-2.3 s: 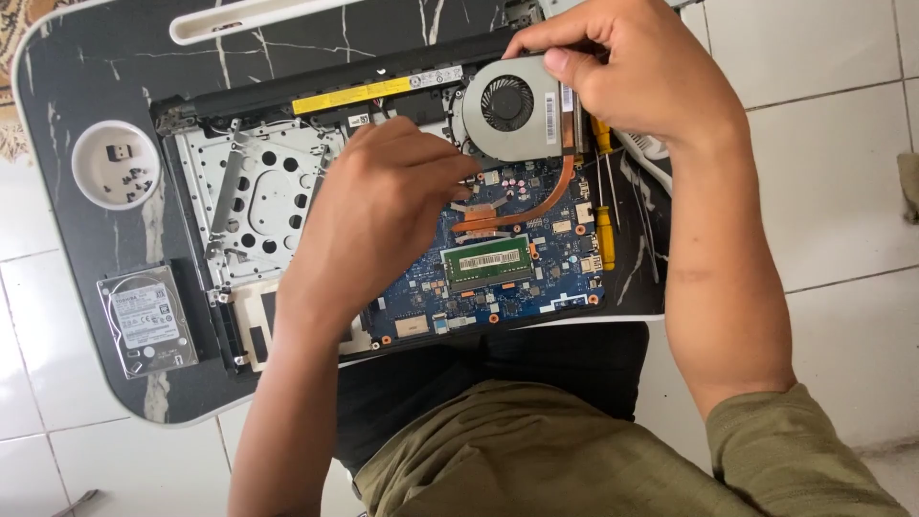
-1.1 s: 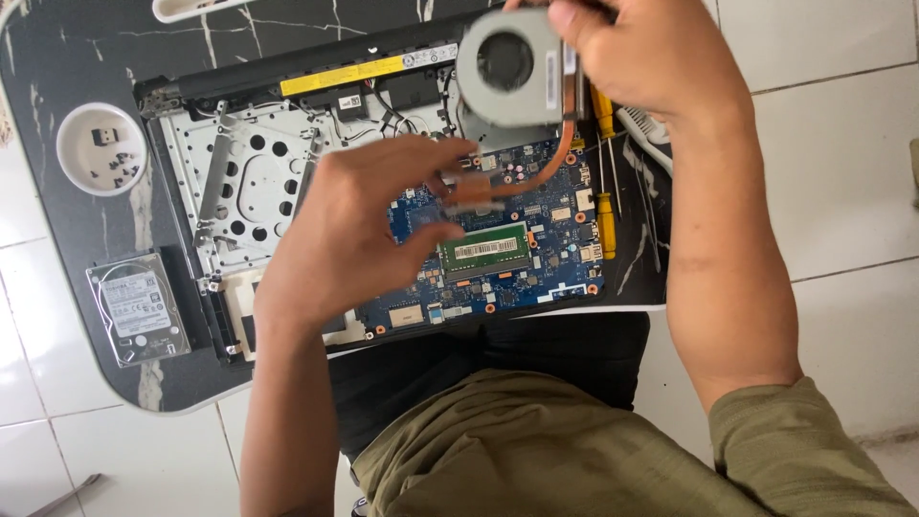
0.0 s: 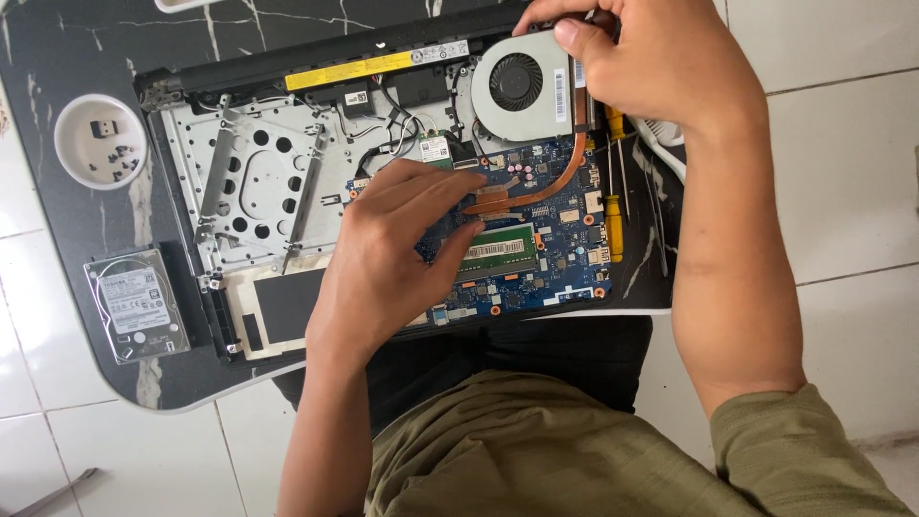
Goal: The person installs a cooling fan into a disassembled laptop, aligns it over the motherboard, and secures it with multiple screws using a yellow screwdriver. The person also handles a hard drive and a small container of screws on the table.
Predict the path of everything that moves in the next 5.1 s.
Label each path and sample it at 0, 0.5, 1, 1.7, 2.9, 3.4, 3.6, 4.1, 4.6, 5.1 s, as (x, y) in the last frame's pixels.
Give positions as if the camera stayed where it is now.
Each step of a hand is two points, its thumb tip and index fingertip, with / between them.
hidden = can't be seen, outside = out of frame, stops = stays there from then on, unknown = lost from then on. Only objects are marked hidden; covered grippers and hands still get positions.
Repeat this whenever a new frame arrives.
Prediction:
cooling fan with copper heat pipe: (528, 102) (550, 75) (531, 89) (527, 109) (521, 117) (526, 120) (528, 122) (529, 119) (536, 158) (534, 161)
left hand: (476, 220)/(484, 182) (484, 205)/(481, 165) (480, 209)/(483, 168) (489, 222)/(486, 199) (480, 172)/(473, 144) (435, 129)/(437, 82) (440, 130)/(443, 80) (458, 165)/(454, 97) (487, 195)/(467, 127) (502, 199)/(470, 126)

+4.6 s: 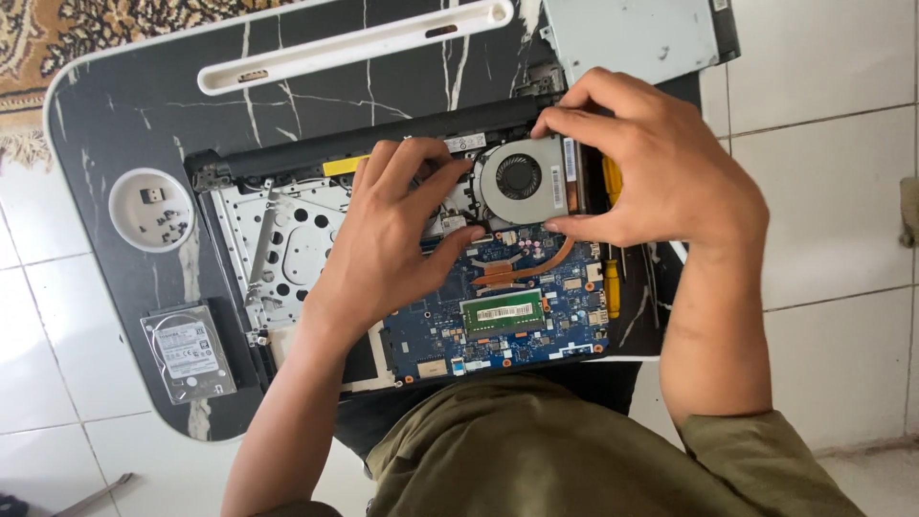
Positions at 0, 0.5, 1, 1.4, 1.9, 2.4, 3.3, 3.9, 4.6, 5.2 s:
left hand: (484, 229)/(465, 166) (498, 233)/(468, 165) (495, 238)/(468, 170) (491, 237)/(472, 179) (488, 249)/(473, 195) (482, 246)/(467, 215) (479, 238)/(476, 215) (475, 231)/(477, 213) (496, 234)/(480, 200) (497, 230)/(483, 198)
right hand: (551, 226)/(537, 135) (548, 227)/(538, 143) (549, 232)/(540, 149) (545, 231)/(533, 149) (550, 228)/(536, 152) (550, 228)/(538, 152) (547, 230)/(536, 154) (544, 230)/(537, 154) (544, 229)/(533, 153) (546, 221)/(530, 146)

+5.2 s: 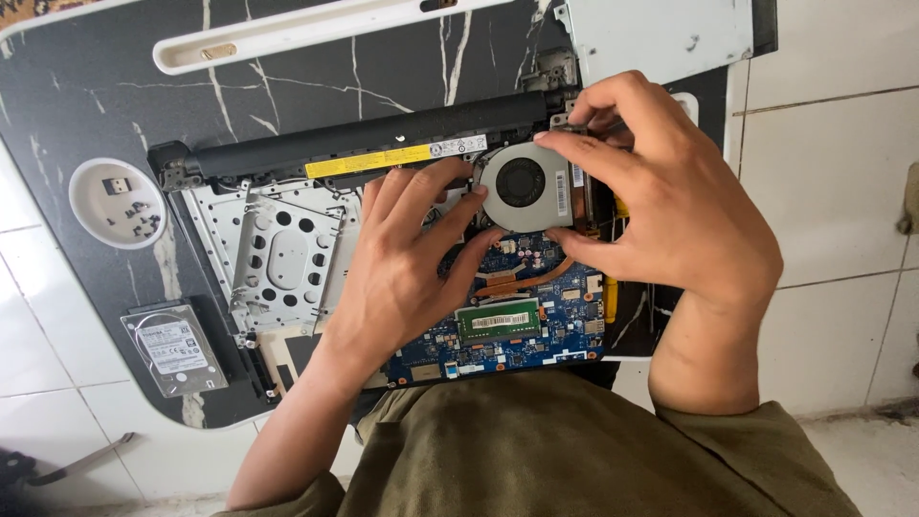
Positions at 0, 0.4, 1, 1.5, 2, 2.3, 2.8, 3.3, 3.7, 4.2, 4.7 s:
right hand: (553, 218)/(541, 134) (551, 222)/(542, 137) (552, 226)/(552, 129) (547, 228)/(549, 135) (548, 234)/(550, 140) (550, 240)/(549, 139) (553, 242)/(556, 144) (565, 240)/(568, 135) (571, 239)/(570, 147) stops

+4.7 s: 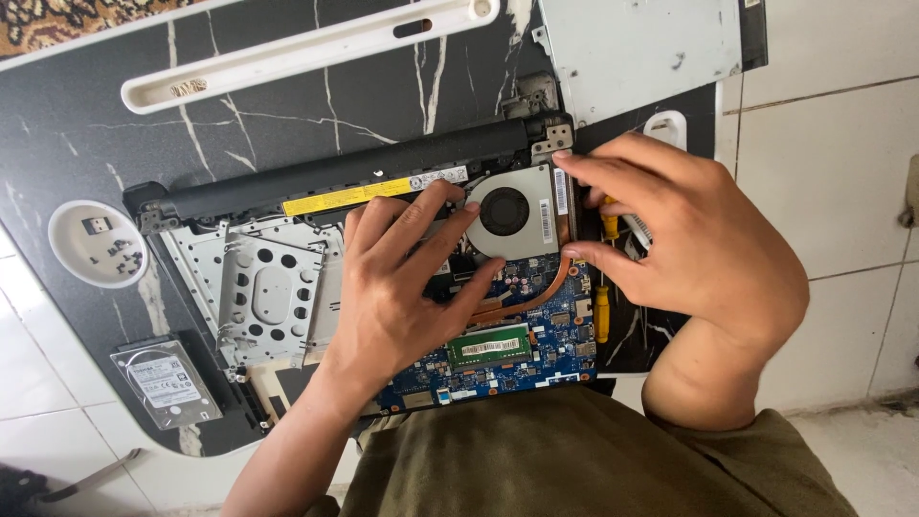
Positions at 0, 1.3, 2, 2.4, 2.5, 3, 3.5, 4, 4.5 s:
cooling fan with copper heat pipe: (518, 227) (518, 187) (538, 192) (537, 199) (537, 196) (534, 199) (538, 195) (536, 184) (518, 190)
left hand: (503, 257)/(477, 211) (456, 266)/(451, 235) (433, 288)/(419, 259) (495, 247)/(496, 245) (501, 243)/(501, 242) (508, 243)/(503, 246) (481, 293)/(469, 272) (483, 286)/(474, 263) (439, 286)/(418, 257)
right hand: (569, 258)/(558, 165) (566, 205)/(556, 146) (511, 246)/(507, 241) (520, 246)/(511, 237) (528, 241)/(521, 232) (567, 209)/(561, 206) (540, 271)/(541, 268) (535, 276)/(546, 260) (588, 242)/(581, 238)

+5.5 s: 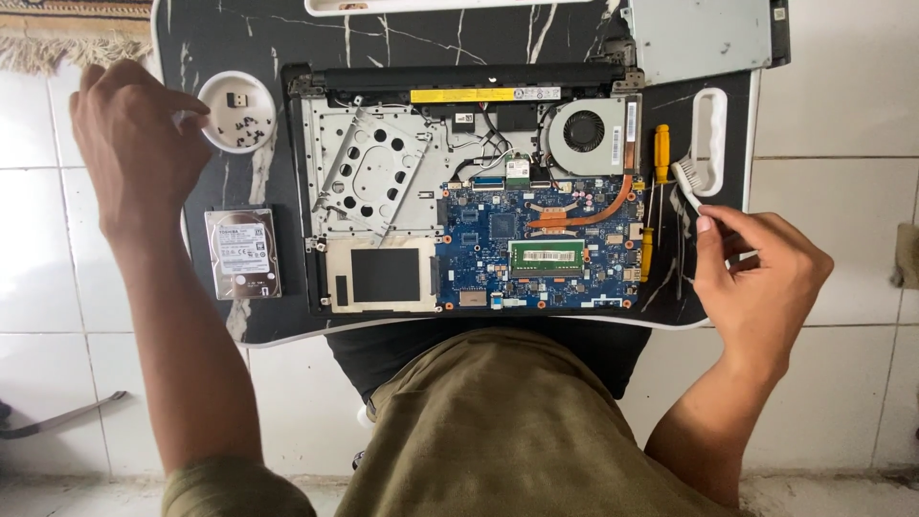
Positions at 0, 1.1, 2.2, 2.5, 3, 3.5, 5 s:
yellow screwdriver: (661, 181) (661, 181) (735, 174) (732, 242) (741, 252) (746, 262) (756, 276)
small screw: hidden hidden hidden hidden (584, 249) (589, 247) (611, 236)
left hand: (197, 120)/(200, 100) (205, 117)/(200, 125) (506, 192)/(507, 184) (558, 242)/(555, 233) (573, 257)/(563, 239) (583, 258)/(575, 240) (613, 249)/(607, 239)
right hand: (709, 217)/(703, 211) (699, 232)/(697, 225) (744, 132)/(748, 128) (789, 242)/(820, 220) (808, 267)/(832, 250) (807, 279)/(833, 264) (804, 291)/(846, 289)

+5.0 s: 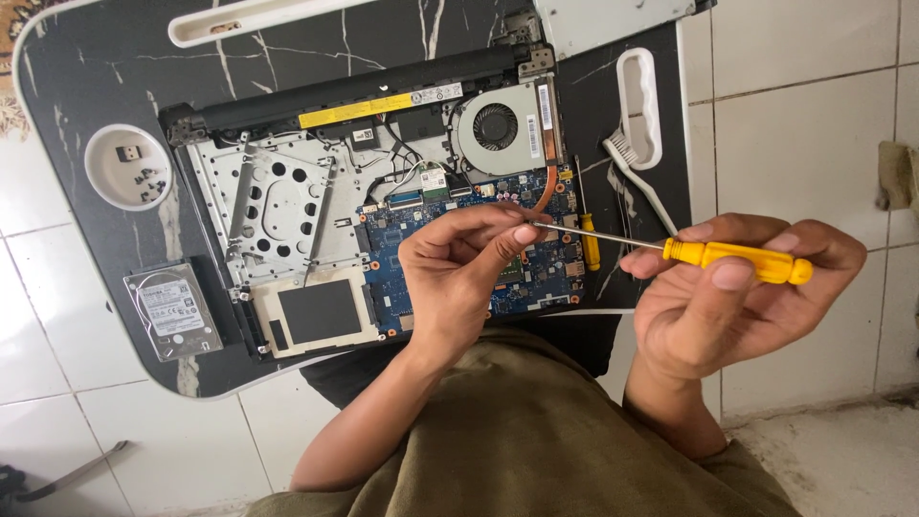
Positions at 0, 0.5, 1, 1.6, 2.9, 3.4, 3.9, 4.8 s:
yellow screwdriver: (671, 250) (657, 215) (634, 193) (592, 170) (581, 164) (587, 165) (567, 164) (571, 173)
small screw: (527, 221) (538, 201) (548, 176) (554, 166) hidden hidden hidden hidden
left hand: (532, 234)/(524, 225) (539, 212)/(536, 185) (527, 170)/(542, 169) (549, 166)/(544, 166) (531, 205)/(509, 161) (543, 209)/(504, 162) (543, 211)/(504, 165) (535, 168)/(564, 160)
right hand: (729, 255)/(778, 243) (707, 226)/(767, 202) (669, 203)/(688, 176) (600, 167)/(607, 152) (548, 159)/(592, 142) (547, 160)/(581, 145) (524, 177)/(562, 138) (518, 176)/(559, 119)

